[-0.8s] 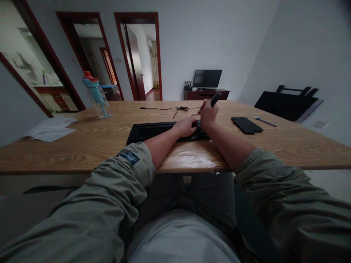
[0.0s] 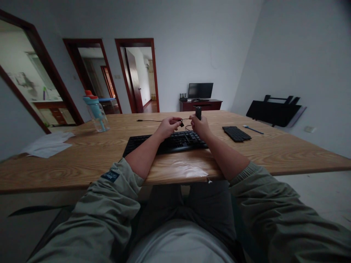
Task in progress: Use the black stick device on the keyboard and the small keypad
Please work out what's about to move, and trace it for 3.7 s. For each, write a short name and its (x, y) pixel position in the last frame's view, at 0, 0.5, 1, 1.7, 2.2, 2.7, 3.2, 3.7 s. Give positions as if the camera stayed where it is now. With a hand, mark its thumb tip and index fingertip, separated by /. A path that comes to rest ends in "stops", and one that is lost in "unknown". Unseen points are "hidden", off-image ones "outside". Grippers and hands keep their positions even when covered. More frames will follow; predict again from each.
black stick device: (198, 114) (192, 118) (187, 122) (169, 111) (125, 118) (132, 122) stops
small black keycap: (182, 124) (181, 124) (180, 123) (191, 123) (261, 130) (252, 142) (249, 141) hidden
left hand: (182, 123)/(182, 120) (181, 122)/(180, 119) (180, 122)/(178, 120) (161, 105)/(161, 109) (121, 115)/(120, 117) (130, 119)/(128, 121) stops
right hand: (190, 115)/(191, 119) (184, 120)/(185, 124) (182, 124)/(180, 125) (190, 125)/(190, 123) (258, 131)/(266, 130) (253, 144)/(255, 143) (253, 143)/(253, 142) (251, 142)/(251, 140)

